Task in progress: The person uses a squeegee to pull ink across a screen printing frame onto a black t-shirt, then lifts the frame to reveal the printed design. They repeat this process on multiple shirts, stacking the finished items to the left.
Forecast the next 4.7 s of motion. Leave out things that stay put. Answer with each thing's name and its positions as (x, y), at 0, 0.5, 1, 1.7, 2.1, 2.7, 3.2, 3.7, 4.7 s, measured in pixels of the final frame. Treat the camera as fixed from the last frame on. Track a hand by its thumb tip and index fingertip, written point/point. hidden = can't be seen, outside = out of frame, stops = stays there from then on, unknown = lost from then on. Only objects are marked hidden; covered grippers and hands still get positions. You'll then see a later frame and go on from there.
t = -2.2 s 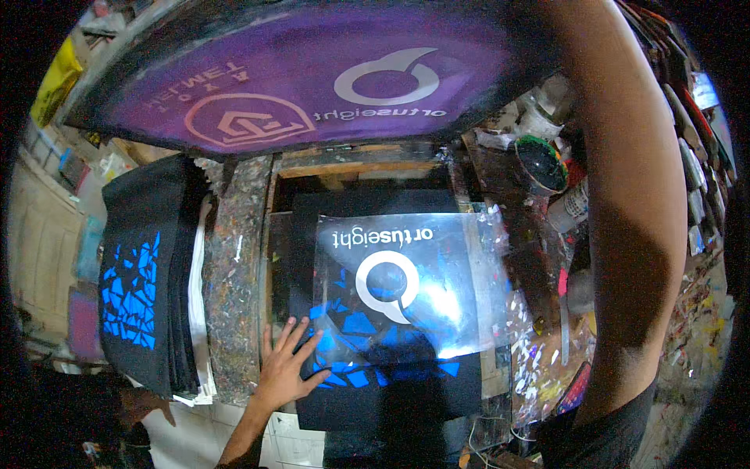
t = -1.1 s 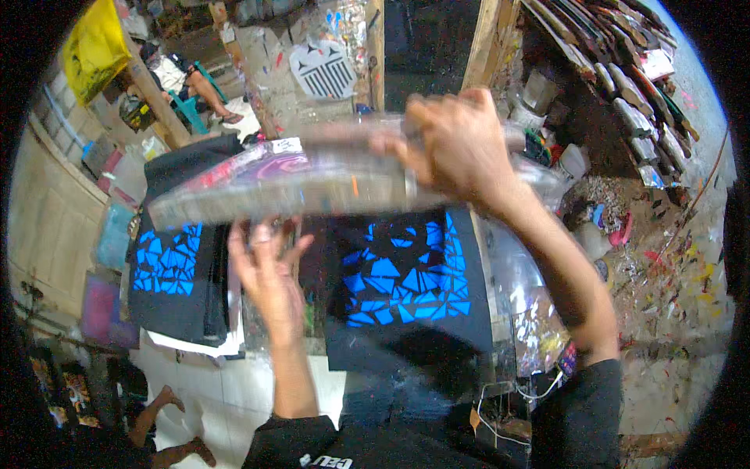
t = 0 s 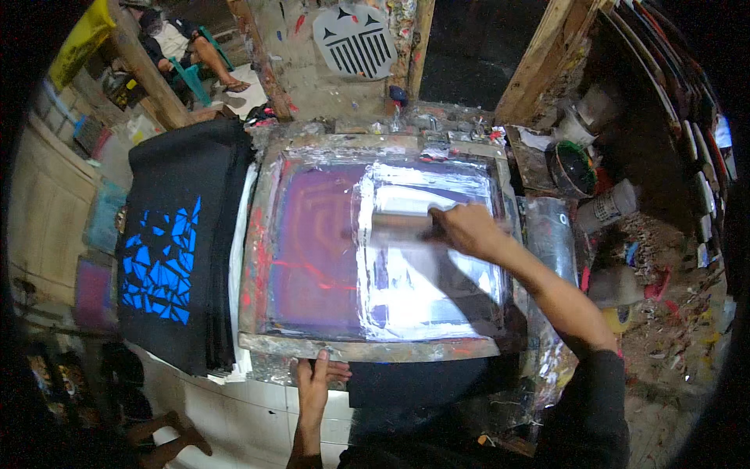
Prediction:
wooden screen printing frame with purple mesh: (377, 246) (379, 249) (379, 253) (401, 273) (414, 129) (359, 56) (357, 34) (356, 32) (362, 39)
wooden squeegee: (428, 229) (431, 303) (442, 220) (461, 328) (485, 31) outside outside outside hidden
black fabric with blue shard pattern: (416, 381) (416, 381) (416, 381) (416, 381) (424, 289) (175, 292) (166, 290) (166, 290) hidden
black fabric with blue shard pattern: (170, 249) (170, 249) (170, 249) (170, 249) (170, 249) (170, 249) (170, 249) (149, 254) (154, 261)
left hand: (321, 350)/(331, 357) (321, 351)/(326, 352) (315, 355)/(315, 359) (278, 355)/(305, 354) (367, 220)/(350, 197) (82, 306)/(69, 303) (207, 140)/(210, 115) (197, 155)/(190, 121) (201, 162)/(197, 140)
right hand: (432, 234)/(438, 216) (434, 299)/(435, 278) (427, 228)/(446, 209) (444, 333)/(493, 315) (498, 47)/(539, 52) outside outside outside outside

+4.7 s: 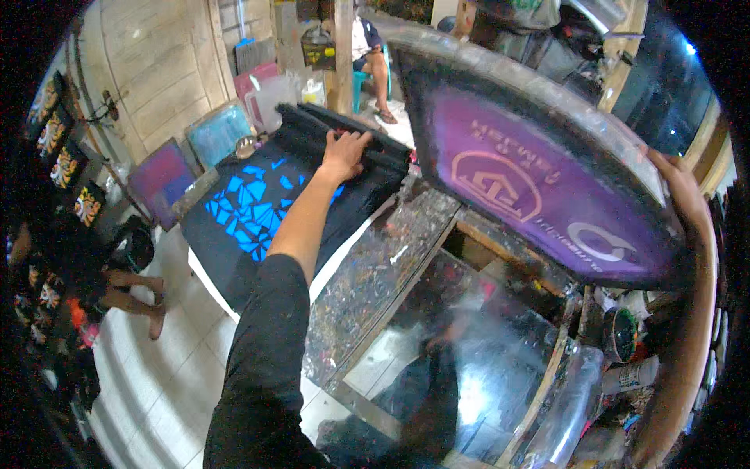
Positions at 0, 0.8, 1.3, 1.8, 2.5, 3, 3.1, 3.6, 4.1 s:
wooden screen printing frame with purple mesh: (541, 170) (533, 179) (540, 194) (552, 187) (548, 197) (541, 193) stops
wooden squeegee: hidden (626, 136) (634, 167) (644, 145) (627, 157) hidden hidden hidden hidden
black fabric with blue shard pattern: (264, 205) (157, 264) (411, 376) (428, 402) (479, 363) (471, 368) stops
left hand: (357, 166)/(365, 147) (88, 155)/(85, 136) (484, 276)/(491, 256) (510, 333)/(509, 314) (472, 386)/(482, 365) (426, 385)/(440, 361) (430, 385)/(443, 359) (412, 375)/(400, 343) (399, 370)/(411, 339)
right hand: (648, 153)/(651, 164) (629, 139)/(641, 155) (627, 156)/(637, 159) (638, 136)/(641, 153) (644, 164)/(650, 173) (641, 147)/(641, 147) (642, 149)/(641, 148) (641, 149)/(643, 153) (643, 153)/(644, 155)

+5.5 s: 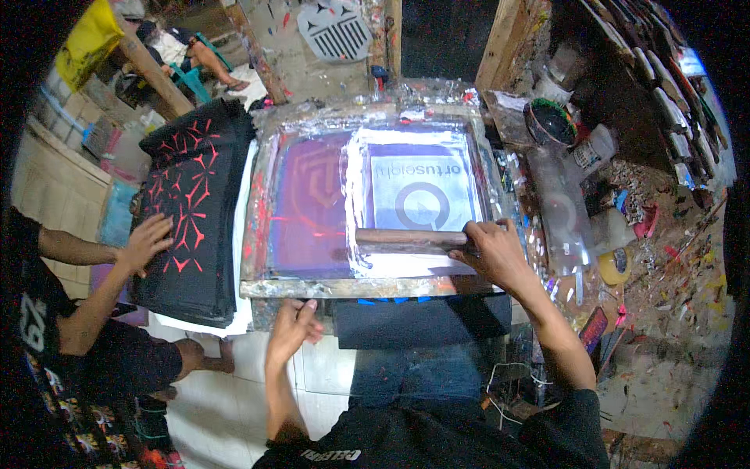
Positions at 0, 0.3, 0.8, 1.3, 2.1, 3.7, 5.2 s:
wooden screen printing frame with purple mesh: (369, 202) (375, 206) (375, 206) (375, 206) (375, 206) (372, 150) (345, 44)
wooden squeegee: (424, 240) (424, 238) (410, 146) (420, 165) (416, 204) (404, 131) outside
left hand: (317, 297)/(308, 297) (392, 248)/(382, 219) (379, 157)/(368, 144) (399, 172)/(385, 153) (397, 203)/(373, 191) (276, 191)/(242, 189) outside
right hand: (449, 252)/(467, 240) (460, 254)/(474, 243) (439, 159)/(447, 146) (468, 175)/(460, 158) (449, 214)/(452, 200) (415, 152)/(476, 141) outside

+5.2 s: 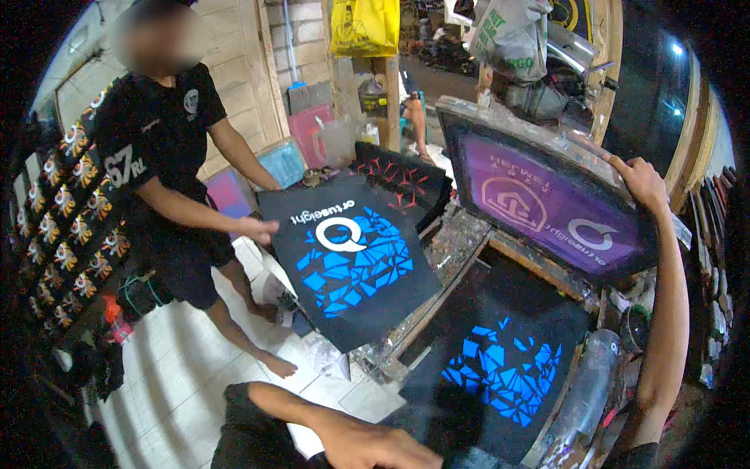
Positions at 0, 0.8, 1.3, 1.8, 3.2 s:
wooden screen printing frame with purple mesh: (545, 197) (548, 219) (542, 205) (560, 195) (550, 184)
left hand: outside outside outside/(461, 468) (434, 429)/(469, 389) (519, 224)/(549, 225)
right hand: (615, 157)/(630, 168) (609, 157)/(625, 174) (612, 150)/(618, 142) (604, 143)/(617, 150) (608, 127)/(607, 125)

